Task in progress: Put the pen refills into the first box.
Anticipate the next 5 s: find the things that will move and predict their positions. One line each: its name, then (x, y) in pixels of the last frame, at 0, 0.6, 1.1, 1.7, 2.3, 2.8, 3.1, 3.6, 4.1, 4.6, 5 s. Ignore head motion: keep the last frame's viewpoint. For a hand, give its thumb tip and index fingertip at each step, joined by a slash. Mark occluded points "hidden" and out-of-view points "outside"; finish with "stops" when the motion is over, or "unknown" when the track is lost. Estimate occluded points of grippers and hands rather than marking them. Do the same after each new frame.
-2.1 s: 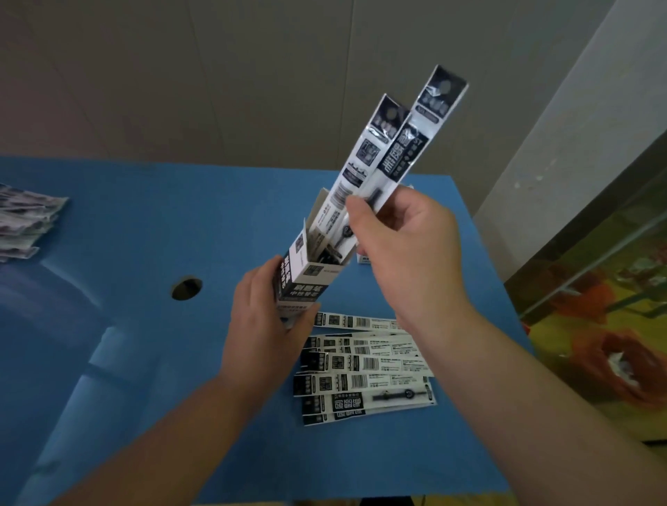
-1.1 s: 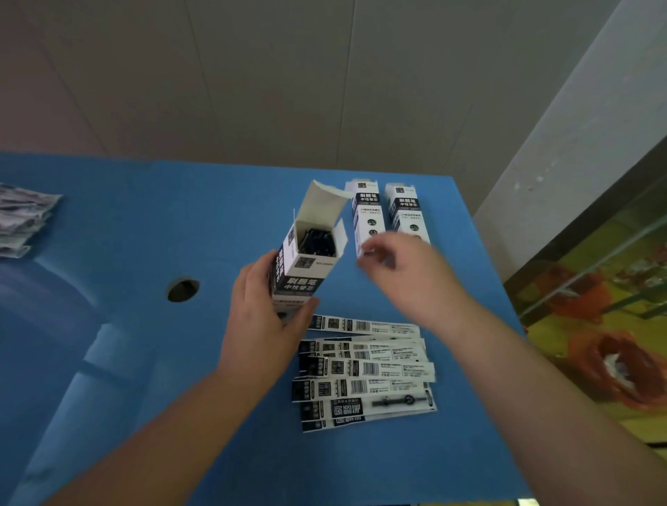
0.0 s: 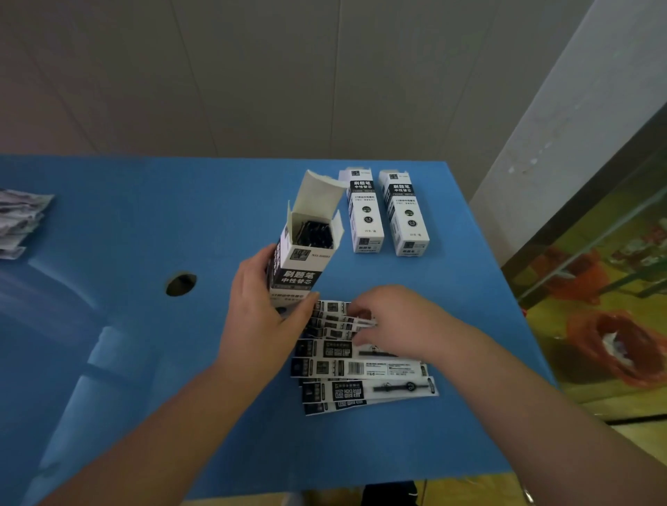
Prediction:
white and black refill box: (299, 262) (289, 254) (287, 251) (288, 250) (289, 253) (300, 264) (302, 266) (310, 264) (317, 261) (306, 259) (302, 259)
pair of packaged pen refills: (352, 316) (355, 309) (364, 290) (370, 303) (374, 222) (396, 183) (395, 182) (377, 193) (340, 222) hidden hidden
left hand: (312, 295)/(283, 249) (302, 286)/(271, 239) (299, 283)/(269, 237) (299, 282)/(271, 239) (299, 283)/(273, 242) (306, 297)/(279, 249) (305, 300)/(277, 250) (313, 298)/(284, 248) (321, 295)/(293, 245) (313, 292)/(286, 244) (309, 294)/(284, 249)
right hand: (350, 338)/(346, 314) (350, 324)/(352, 310) (344, 298)/(369, 301) (351, 307)/(373, 308) (369, 214)/(371, 224) (386, 169)/(385, 184) (381, 170)/(379, 182) (352, 192)/(358, 208) (336, 204)/(339, 200) (348, 299)/(353, 288) (344, 342)/(356, 331)

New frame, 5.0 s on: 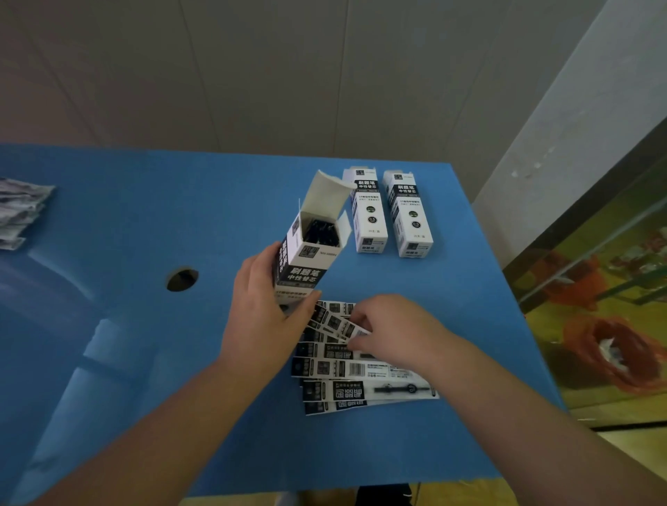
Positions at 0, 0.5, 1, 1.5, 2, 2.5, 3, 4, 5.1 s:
white and black refill box: (306, 258) (298, 256) (293, 249) (301, 257) (306, 265) (312, 265) (319, 264) (310, 258) (305, 260)
pair of packaged pen refills: (360, 337) (367, 323) (387, 253) (412, 185) (406, 183) (381, 197) (347, 224) hidden hidden
pair of packaged pen refills: hidden hidden (364, 314) (364, 314) (364, 314) (364, 314) (364, 314) (364, 314) (361, 332)
left hand: (312, 293)/(288, 247) (306, 288)/(280, 244) (302, 283)/(278, 240) (307, 294)/(283, 245) (307, 300)/(280, 249) (315, 301)/(286, 249) (325, 298)/(296, 245) (317, 293)/(290, 244) (313, 295)/(290, 250)
right hand: (345, 342)/(358, 331) (351, 328)/(369, 324) (374, 260)/(372, 255) (406, 179)/(401, 180) (391, 181)/(389, 182) (359, 205)/(360, 204) (334, 223)/(338, 227) (366, 300)/(365, 278) (359, 336)/(358, 331)

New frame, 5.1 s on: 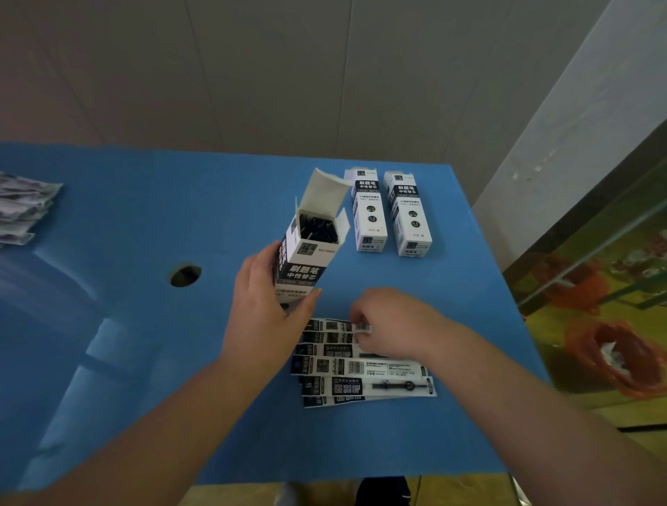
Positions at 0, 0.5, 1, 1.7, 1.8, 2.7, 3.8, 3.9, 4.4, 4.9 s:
white and black refill box: (305, 257) (304, 258) (303, 260) (296, 259) (298, 259) (307, 265) (315, 260) (316, 261) (319, 263) (322, 263)
pair of packaged pen refills: (360, 328) (358, 332) (361, 333) (378, 300) (379, 300) (426, 199) (370, 202) (366, 206) (353, 213) (346, 220)
right hand: (358, 332)/(357, 327) (365, 334)/(367, 335) (361, 340)/(367, 336) (362, 307)/(386, 304) (364, 307)/(385, 308) (419, 180)/(419, 192) (355, 193)/(352, 216) (355, 197)/(356, 216) (322, 217)/(322, 199) (318, 240)/(342, 252)

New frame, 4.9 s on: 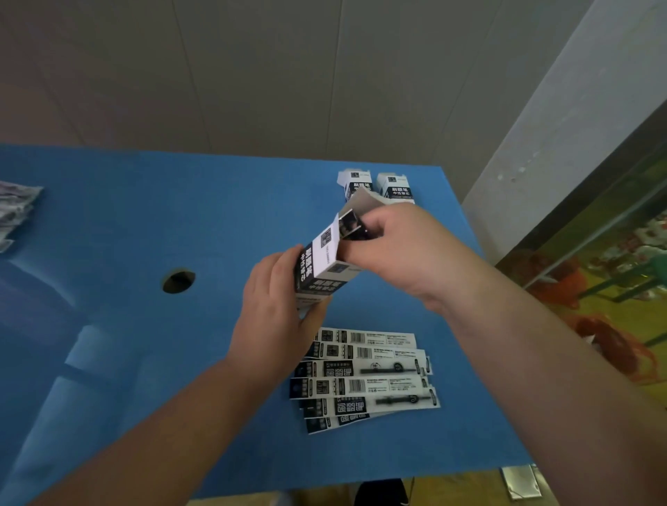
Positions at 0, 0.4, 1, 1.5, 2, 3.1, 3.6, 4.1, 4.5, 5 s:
white and black refill box: (322, 267) (325, 266) (320, 260) (314, 263) (311, 265) (311, 262) (322, 274) (328, 274) (334, 274) (339, 270)
pair of packaged pen refills: (362, 344) (362, 344) (362, 344) (361, 348) (361, 351) (426, 226) (432, 198) (441, 192) (447, 202) (421, 212)
left hand: (321, 296)/(298, 252) (325, 292)/(303, 248) (325, 293)/(304, 246) (321, 294)/(297, 249) (319, 297)/(296, 252) (321, 293)/(297, 248) (325, 307)/(300, 256) (326, 308)/(301, 256) (330, 308)/(306, 257) (336, 304)/(313, 254)
right hand: (322, 245)/(345, 256) (318, 246)/(322, 252) (349, 349)/(353, 312) (358, 348)/(355, 337) (372, 350)/(369, 348) (421, 204)/(415, 215) (406, 182)/(415, 192) (417, 176)/(426, 186) (426, 185)/(430, 199) (403, 201)/(393, 220)

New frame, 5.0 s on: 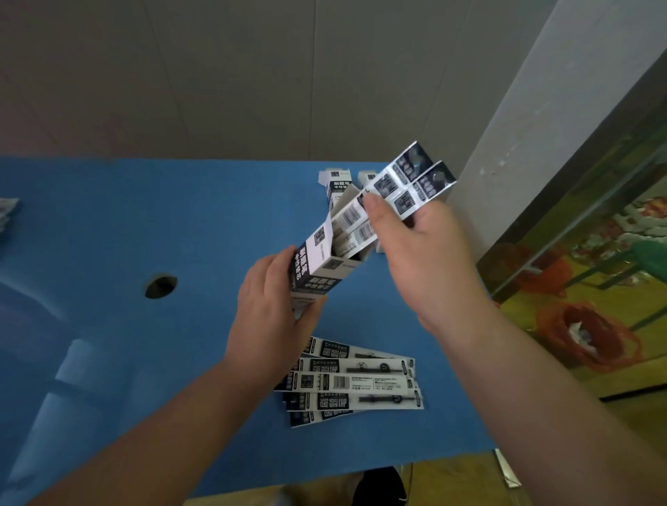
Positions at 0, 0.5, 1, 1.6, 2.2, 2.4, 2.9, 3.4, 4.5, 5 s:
white and black refill box: (318, 266) (314, 260) (315, 258) (324, 262) (317, 251) (313, 244) (329, 249) (336, 244) (317, 225) (287, 180)
pair of packaged pen refills: (386, 203) (358, 211) (351, 222) hidden hidden hidden hidden hidden hidden hidden
left hand: (316, 300)/(291, 251) (312, 293)/(288, 243) (312, 286)/(290, 242) (317, 288)/(297, 246) (322, 283)/(299, 237) (330, 279)/(300, 232) (317, 241)/(323, 210) (324, 234)/(338, 214) (310, 264)/(307, 240) (283, 210)/(284, 196)
right hand: (370, 194)/(363, 213) (338, 209)/(347, 230) (324, 240)/(344, 252) (322, 255)/(330, 259) (325, 226)/(335, 223) (321, 245)/(345, 203) (340, 243)/(343, 211) (351, 214)/(364, 211) (324, 263)/(319, 241) (295, 207)/(286, 211)

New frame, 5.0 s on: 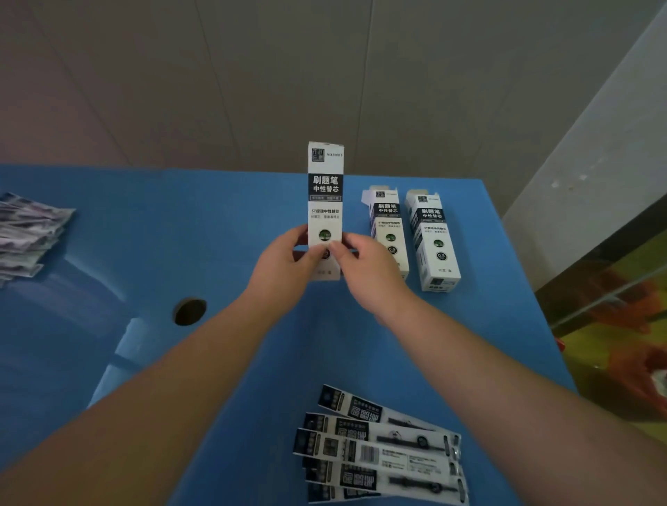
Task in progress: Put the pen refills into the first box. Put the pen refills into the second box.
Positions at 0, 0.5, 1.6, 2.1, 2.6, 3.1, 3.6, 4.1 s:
white and black refill box: (325, 212) (315, 214) (309, 206) stops
white and black refill box: (388, 232) (388, 232) (388, 232) (416, 240) (380, 384) hidden hidden hidden
pair of packaged pen refills: (376, 445) (376, 445) (376, 445) (376, 445) (376, 445) (375, 445) (378, 394) (383, 396)
stack of packaged pen refills: (382, 476) (382, 476) (382, 476) (382, 476) (382, 476) (363, 480) (371, 408) (381, 420)
left hand: (319, 242)/(322, 226) (314, 252)/(306, 225) (408, 233)/(374, 231) (395, 246)/(376, 238) (391, 296)/(369, 267) (342, 358)/(324, 321) (338, 384)/(314, 345) (348, 417)/(320, 377)
right hand: (333, 239)/(323, 241) (325, 244)/(321, 232) (450, 281)/(461, 251) (465, 297)/(477, 263) (416, 331)/(424, 296) (371, 495)/(366, 419) (394, 431)/(388, 420) (393, 429)/(393, 417)

